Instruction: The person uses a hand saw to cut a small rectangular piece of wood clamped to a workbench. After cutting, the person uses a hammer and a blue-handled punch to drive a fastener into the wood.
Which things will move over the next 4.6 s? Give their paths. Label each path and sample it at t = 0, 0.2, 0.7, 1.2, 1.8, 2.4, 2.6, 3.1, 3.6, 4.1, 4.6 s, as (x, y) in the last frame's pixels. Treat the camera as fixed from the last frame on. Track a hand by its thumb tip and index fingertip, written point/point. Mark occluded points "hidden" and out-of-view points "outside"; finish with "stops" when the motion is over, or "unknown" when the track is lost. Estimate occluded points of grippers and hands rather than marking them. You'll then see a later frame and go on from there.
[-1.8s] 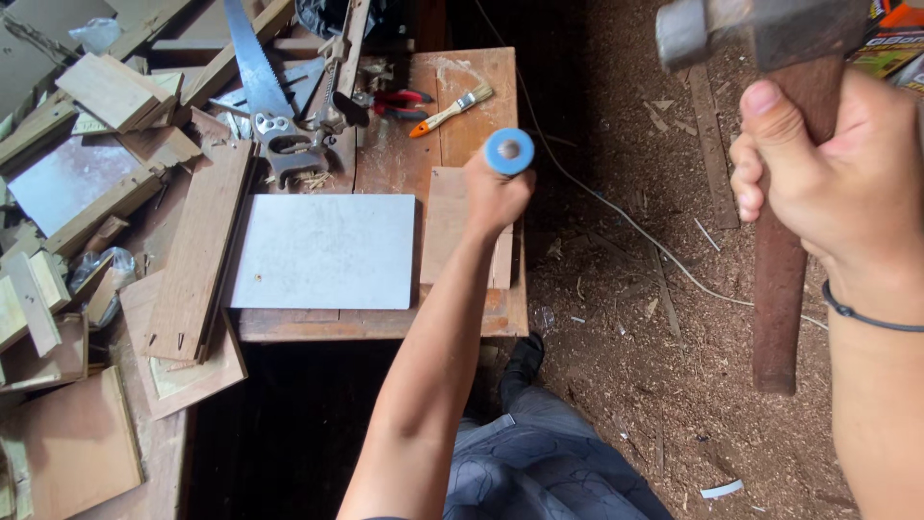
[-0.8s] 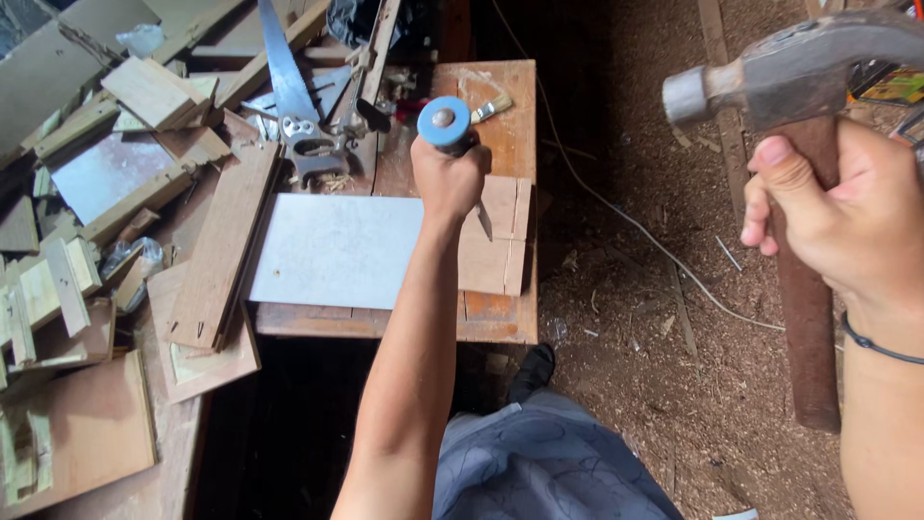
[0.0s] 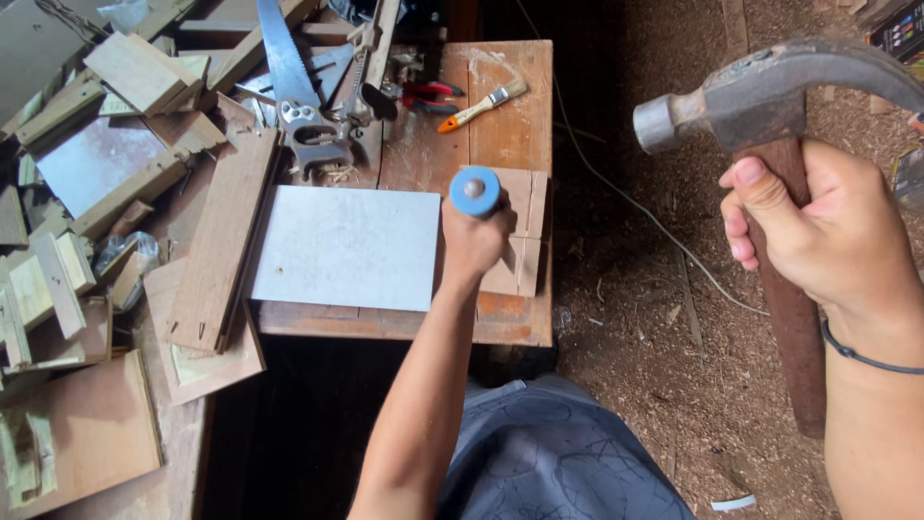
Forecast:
claw hammer with wooden handle: (772, 173) (770, 180) (772, 185) (758, 200) (620, 236) (614, 222) (742, 108) (695, 111) (623, 204) (659, 123) (764, 80)
blue-handled chisel punch: (482, 211) (492, 230) (493, 248) (491, 298) (518, 234) (527, 224) (529, 216) (538, 207) (529, 209) (526, 204) (507, 215)
left hand: (507, 206)/(505, 203) (517, 230)/(516, 227) (518, 248)/(518, 243) (519, 287)/(513, 284) (542, 226)/(544, 213) (550, 223)/(551, 206) (550, 223)/(546, 222) (556, 215)/(555, 206) (546, 210)/(547, 204) (545, 206)/(543, 203) (528, 212)/(527, 208)
right hand: (737, 164)/(731, 184) (737, 174)/(728, 192) (736, 180)/(728, 199) (723, 195)/(716, 213) (579, 246)/(603, 221) (572, 221)/(584, 190) (643, 158)/(678, 143) (616, 157)/(659, 131) (572, 182)/(625, 164) (575, 153)/(639, 130) (691, 124)/(753, 124)

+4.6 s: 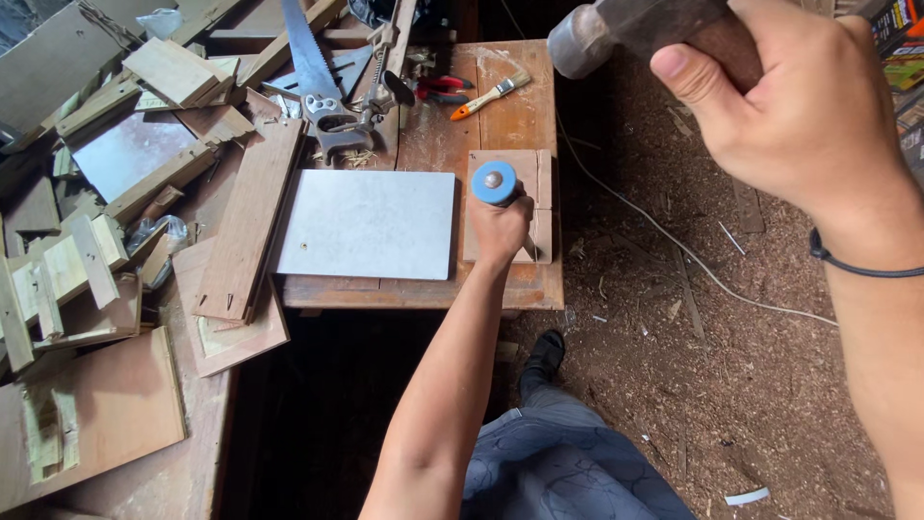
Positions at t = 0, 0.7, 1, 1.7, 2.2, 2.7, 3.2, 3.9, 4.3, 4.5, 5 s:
claw hammer with wooden handle: (715, 43) (719, 87) (710, 88) (705, 109) (678, 139) (660, 115) (713, 43) (698, 45) (639, 121) (652, 121) (769, 86)
blue-handled chisel punch: (504, 201) (520, 208) (526, 223) (546, 203) (544, 205) (543, 202) (528, 197) (531, 195) (544, 207) (538, 202) (487, 208)
left hand: (523, 198)/(522, 193) (538, 210)/(536, 214) (547, 219)/(544, 224) (568, 203)/(569, 202) (562, 199)/(559, 194) (554, 198)/(551, 188) (546, 192)/(545, 186) (544, 198)/(542, 196) (553, 199)/(555, 193) (555, 197)/(558, 192) (513, 201)/(511, 197)
right hand: (656, 84)/(711, 85) (662, 102)/(732, 113) (659, 106)/(720, 108) (661, 132)/(707, 130) (650, 166)/(666, 144) (611, 172)/(656, 134) (608, 130)/(667, 119) (611, 142)/(654, 125) (557, 146)/(598, 125) (592, 162)/(640, 139) (708, 96)/(737, 122)

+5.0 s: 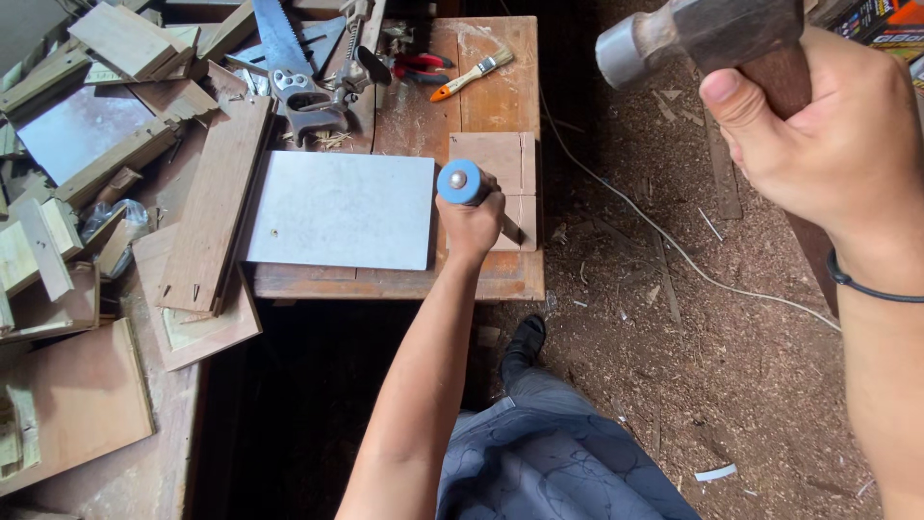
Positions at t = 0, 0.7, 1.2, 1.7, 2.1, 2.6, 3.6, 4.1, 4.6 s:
claw hammer with wooden handle: (765, 79) (744, 79) (746, 76) (759, 85) (762, 62) (719, 44) (688, 45) (624, 95) (631, 61)
blue-handled chisel punch: (474, 198) (521, 159) (511, 179) (507, 160) (504, 160) (502, 160) (508, 157) (517, 161) (520, 156)
left hand: (499, 192)/(497, 187) (541, 164)/(537, 161) (531, 183)/(527, 186) (526, 164)/(525, 163) (522, 166)/(521, 166) (520, 167)/(519, 166) (527, 162)/(524, 163) (535, 159)/(535, 149) (537, 156)/(535, 144)
right hand: (703, 88)/(730, 116) (687, 96)/(720, 81) (685, 97)/(724, 88) (701, 103)/(734, 86) (703, 82)/(742, 77) (668, 66)/(712, 67) (623, 71)/(673, 59) (572, 105)/(611, 81) (577, 83)/(613, 66)

